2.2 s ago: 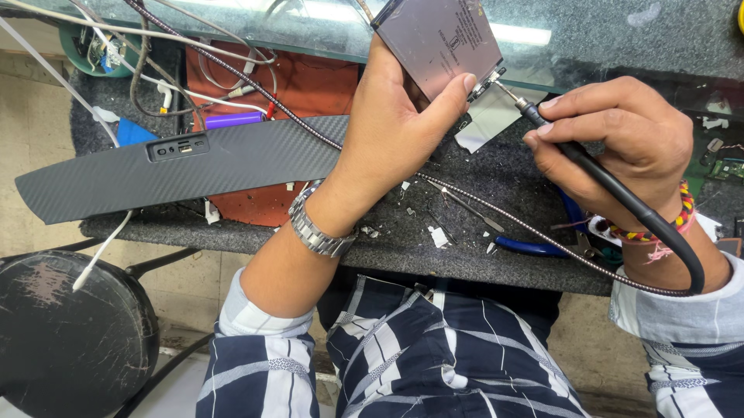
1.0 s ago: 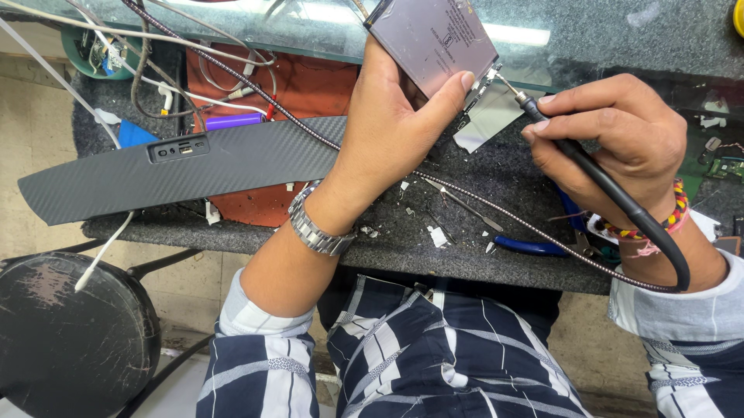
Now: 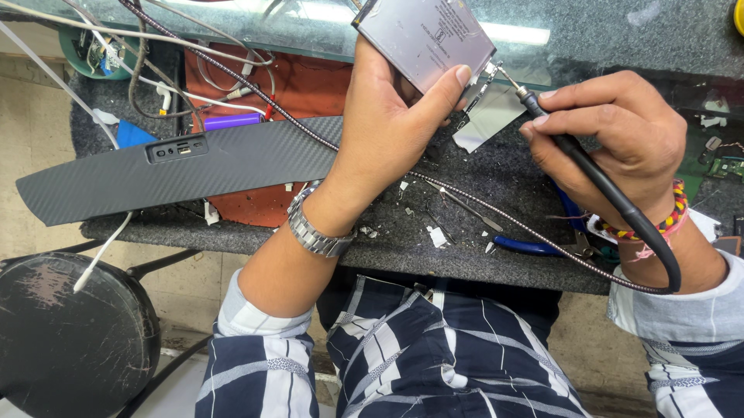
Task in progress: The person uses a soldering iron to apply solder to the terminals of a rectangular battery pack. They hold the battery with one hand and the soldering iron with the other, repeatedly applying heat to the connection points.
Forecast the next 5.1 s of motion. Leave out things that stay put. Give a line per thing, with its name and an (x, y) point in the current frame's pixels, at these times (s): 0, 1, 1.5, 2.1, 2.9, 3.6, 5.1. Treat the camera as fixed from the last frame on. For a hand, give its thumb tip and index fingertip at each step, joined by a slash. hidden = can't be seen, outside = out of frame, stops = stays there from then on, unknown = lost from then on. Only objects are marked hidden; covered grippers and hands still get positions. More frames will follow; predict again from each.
rectangular phone battery: (425, 34) (425, 47) (446, 77) (368, 164) (342, 270) (407, 228) (344, 162)
black soldering iron: (578, 156) (586, 158) (613, 163) (449, 261) (436, 237) (435, 219) (504, 185)
left hand: (459, 75)/(424, 24) (458, 84)/(422, 34) (443, 105)/(442, 45) (340, 230)/(354, 130) (335, 211)/(346, 174) (386, 259)/(396, 204) (329, 167)/(332, 143)
right hand: (525, 128)/(545, 119) (539, 133)/(557, 125) (527, 180)/(578, 134) (397, 230)/(422, 239) (382, 209)/(407, 206) (389, 186)/(403, 183) (448, 166)/(489, 157)

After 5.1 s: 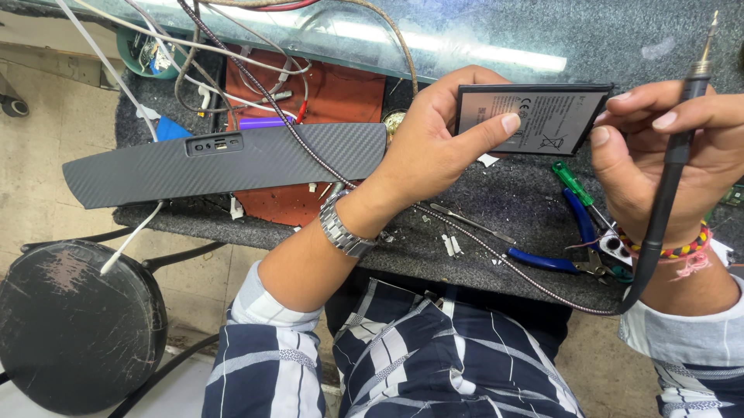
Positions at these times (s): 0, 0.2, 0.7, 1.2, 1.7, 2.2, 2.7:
rectangular phone battery: (531, 118) (535, 121) (542, 122) (539, 119) (541, 118) (534, 106) (530, 102)
black soldering iron: (677, 151) (675, 154) (676, 148) (672, 152) (673, 143) (673, 136) (668, 141)
left hand: (515, 122)/(512, 104) (516, 128)/(514, 107) (521, 136)/(524, 112) (521, 127)/(520, 104) (523, 129)/(521, 111) (517, 114)/(511, 100) (511, 108)/(506, 91)

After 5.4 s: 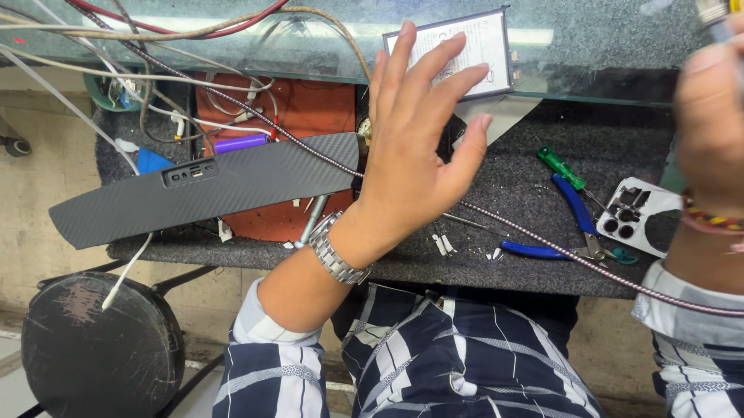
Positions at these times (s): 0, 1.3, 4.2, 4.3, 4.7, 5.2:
rectangular phone battery: (451, 56) (450, 56) (466, 65) (466, 65) (466, 65) (447, 56)
black soldering iron: (723, 29) (612, 158) (623, 161) (624, 161) (628, 155) (614, 139)
left hand: (480, 123)/(481, 73) (487, 136)/(496, 73) unknown
right hand: (651, 87)/(682, 67) (553, 123)/(582, 115) (567, 124)/(591, 115) (567, 121)/(594, 115) (572, 112)/(596, 105) (562, 109)/(585, 92)

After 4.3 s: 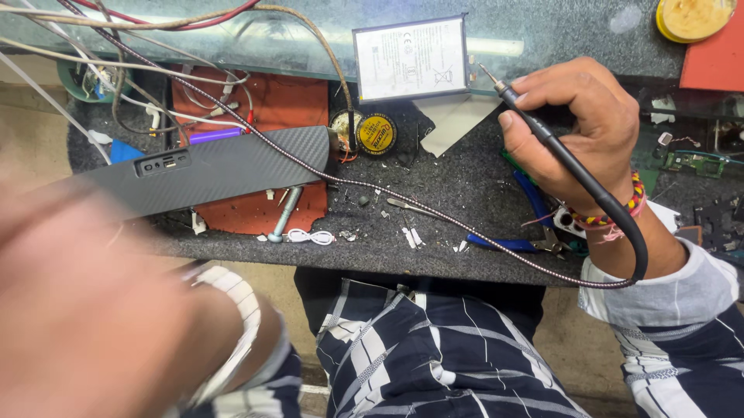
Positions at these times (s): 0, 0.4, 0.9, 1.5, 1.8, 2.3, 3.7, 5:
rectangular phone battery: (410, 59) (410, 59) (400, 51) (395, 49) (396, 47) (394, 49) (383, 46) (384, 56)
black soldering iron: (558, 149) (562, 144) (548, 129) (541, 133) (540, 132) (539, 136) (546, 132) (556, 134)
left hand: outside (472, 93)/(464, 48) (449, 119)/(446, 58) (443, 114)/(442, 57) (443, 112)/(442, 55) (435, 107)/(440, 54) (407, 79)/(421, 57) (423, 152)/(404, 146)
right hand: (509, 114)/(531, 108) (514, 105)/(533, 99) (506, 103)/(523, 87) (496, 115)/(515, 107) (495, 116)/(513, 107) (494, 117)/(512, 109) (507, 113)/(525, 95) (523, 112)/(539, 96)

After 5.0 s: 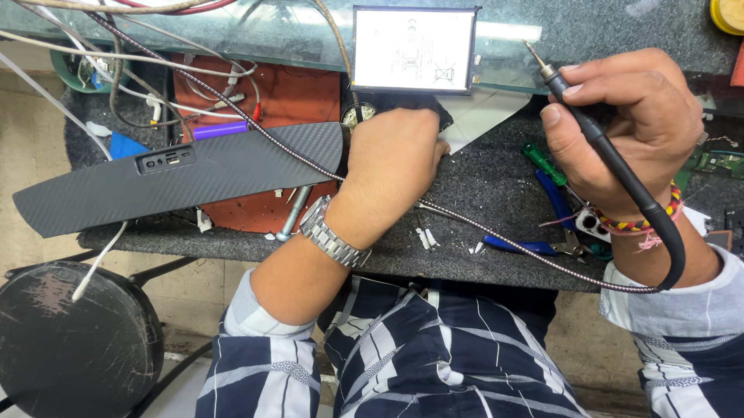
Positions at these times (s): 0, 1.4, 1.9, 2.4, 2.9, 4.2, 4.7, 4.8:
black soldering iron: (595, 137) (619, 139) (625, 138) (631, 135) (644, 136) (600, 152) (586, 149) (587, 147)
thin battery circuit board strip: hidden (524, 130) (531, 113) (534, 115) (532, 115) (504, 76) (494, 70) (494, 70)
left hand: (444, 151)/(424, 144) (507, 147)/(505, 132) (510, 129)/(507, 112) (515, 140)/(513, 120) (515, 140)/(511, 117) (493, 118)/(500, 94) (478, 107)/(484, 74) (477, 103)/(482, 67)
right hand: (559, 111)/(578, 95) (540, 127)/(573, 108) (551, 118)/(596, 96) (552, 121)/(603, 105) (562, 118)/(615, 103) (521, 134)/(560, 118) (516, 134)/(540, 122) (516, 133)/(541, 120)

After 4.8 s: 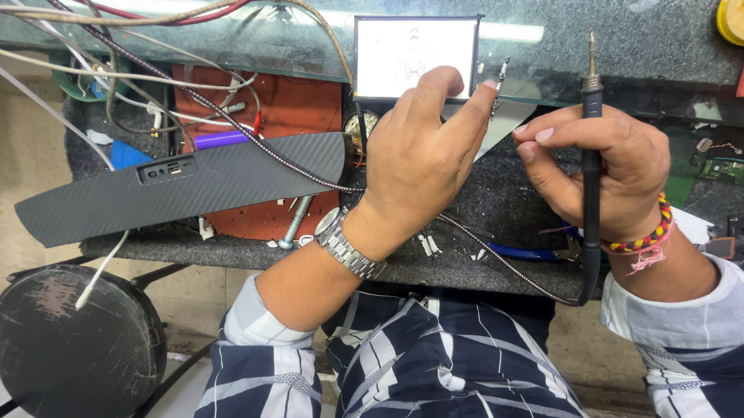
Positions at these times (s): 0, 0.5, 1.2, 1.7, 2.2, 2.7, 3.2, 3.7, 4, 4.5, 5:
rectangular phone battery: (416, 58) (416, 58) (430, 56) (431, 62) (432, 65) (432, 66) (448, 38) (450, 64) (455, 60) (440, 78) (435, 80)
black soldering iron: (592, 160) (598, 160) (614, 155) (567, 149) (565, 139) (581, 136) (620, 139) (631, 129) (641, 140) (635, 130) (611, 143)
left hand: (481, 114)/(487, 80) (460, 108)/(450, 41) (450, 111)/(417, 52) (448, 111)/(429, 49) (448, 114)/(437, 44) (449, 118)/(437, 52) (468, 95)/(448, 31) (470, 119)/(461, 52) (475, 114)/(463, 44) (458, 130)/(450, 65) (457, 125)/(445, 67)
right hand: (521, 145)/(546, 134) (526, 143)/(553, 132) (545, 145)/(579, 120) (483, 148)/(542, 104) (499, 121)/(552, 91) (519, 120)/(568, 90) (563, 112)/(599, 76) (571, 127)/(609, 95) (597, 122)/(612, 72) (634, 162)/(619, 68) (579, 145)/(581, 94)

